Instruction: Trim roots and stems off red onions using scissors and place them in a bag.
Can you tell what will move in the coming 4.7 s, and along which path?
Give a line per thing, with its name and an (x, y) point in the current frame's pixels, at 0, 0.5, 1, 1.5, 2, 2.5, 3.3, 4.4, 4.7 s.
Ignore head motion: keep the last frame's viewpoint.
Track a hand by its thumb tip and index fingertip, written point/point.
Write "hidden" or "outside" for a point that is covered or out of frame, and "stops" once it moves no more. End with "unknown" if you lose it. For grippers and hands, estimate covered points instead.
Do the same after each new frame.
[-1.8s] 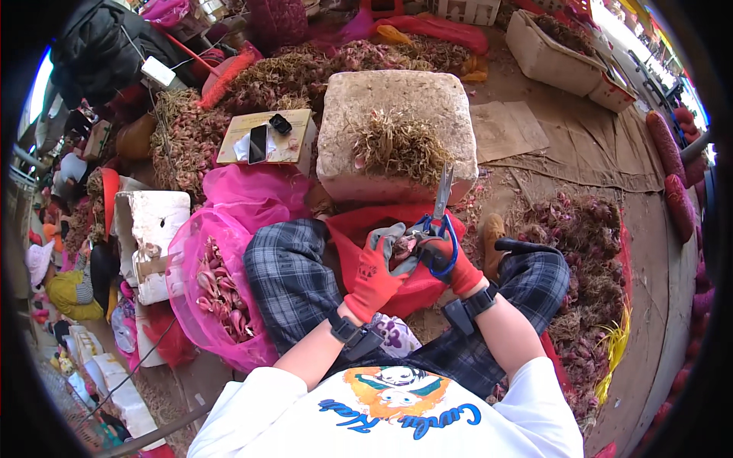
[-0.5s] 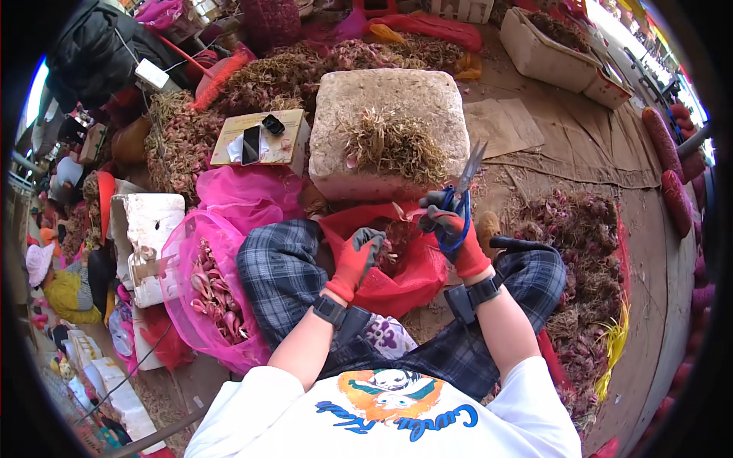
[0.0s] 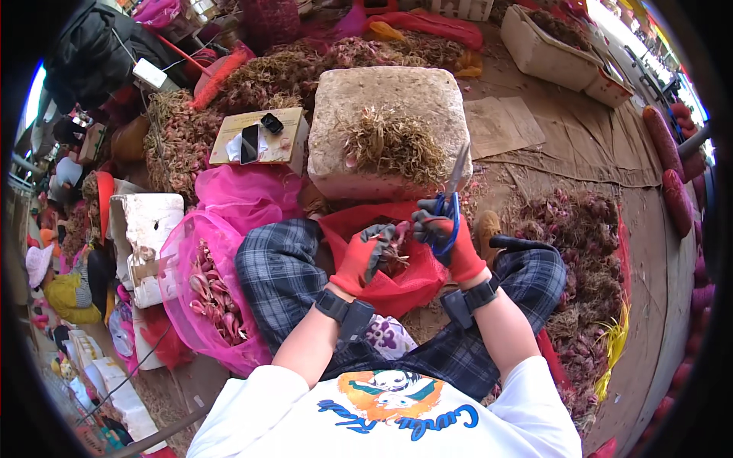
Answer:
blue-handled scissors: (449, 197) (443, 196) (410, 209) (439, 199) (415, 225) (401, 244) (320, 214) (423, 228) (433, 239)
red onion with dry stem: (391, 243) (392, 237) (385, 247) (387, 252) (367, 241) (366, 244) (403, 255) (392, 247) (403, 254)
left hand: (391, 235)/(393, 237) (380, 245)/(381, 243) (381, 248)/(386, 243) (385, 242)/(392, 247) (359, 230)/(369, 227) (358, 236)/(361, 238) (393, 243)/(400, 238) (368, 244)/(379, 236) (391, 255)/(404, 250)
right hand: (426, 216)/(420, 207) (424, 215)/(423, 205) (412, 228)/(413, 214) (423, 227)/(412, 214) (407, 245)/(418, 234) (402, 261)/(411, 249) (301, 227)/(303, 224) (409, 253)/(407, 250) (416, 257)/(416, 251)

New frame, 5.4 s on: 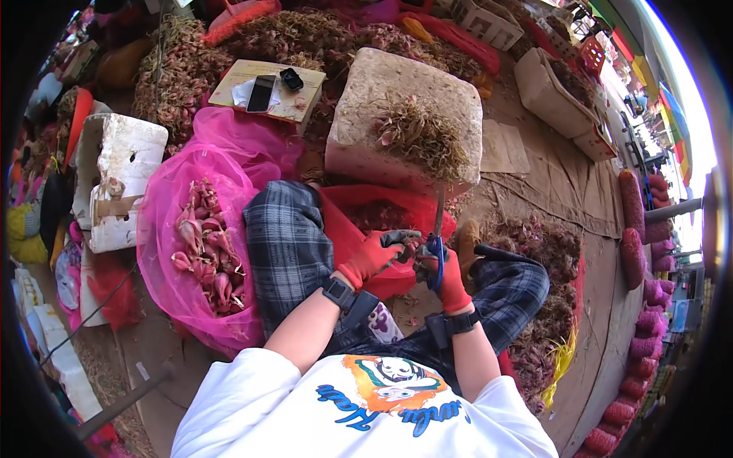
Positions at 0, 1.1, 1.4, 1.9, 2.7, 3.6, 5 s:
blue-handled scissors: (436, 237) (425, 225) (439, 221) (438, 221) (443, 224) (429, 253) (427, 257)
red onion with dry stem: (411, 247) (402, 246) (406, 244) (409, 244) (406, 235) (395, 226) (394, 231)
left hand: (403, 251)/(417, 237) (403, 245)/(412, 246) (402, 247)/(411, 245) (402, 241)/(405, 242) (399, 230)/(405, 215) (391, 225)/(393, 213) (392, 237)/(393, 220)
right hand: (421, 254)/(419, 251) (415, 240)/(414, 231) (418, 239)/(413, 240) (423, 234)/(417, 231) (419, 243)/(415, 243) (423, 267)/(439, 257) (415, 267)/(424, 273)

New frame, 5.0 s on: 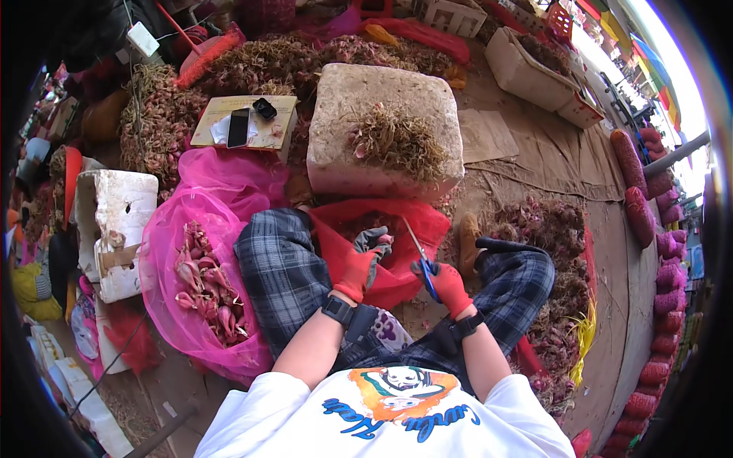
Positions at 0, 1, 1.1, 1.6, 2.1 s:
blue-handled scissors: (424, 260) (426, 231) (432, 238) (423, 245) (415, 259)
red onion with dry stem: (385, 240) (398, 249) (394, 246) (398, 258) (384, 239)
left hand: (384, 247)/(382, 230) (394, 257)/(397, 242) (392, 255)/(392, 239) (396, 258)/(402, 247) (372, 235)/(377, 227)
right hand: (413, 272)/(425, 277) (413, 243)/(414, 235) (417, 248)/(417, 240) (409, 256)/(408, 250) (406, 273)/(421, 264)

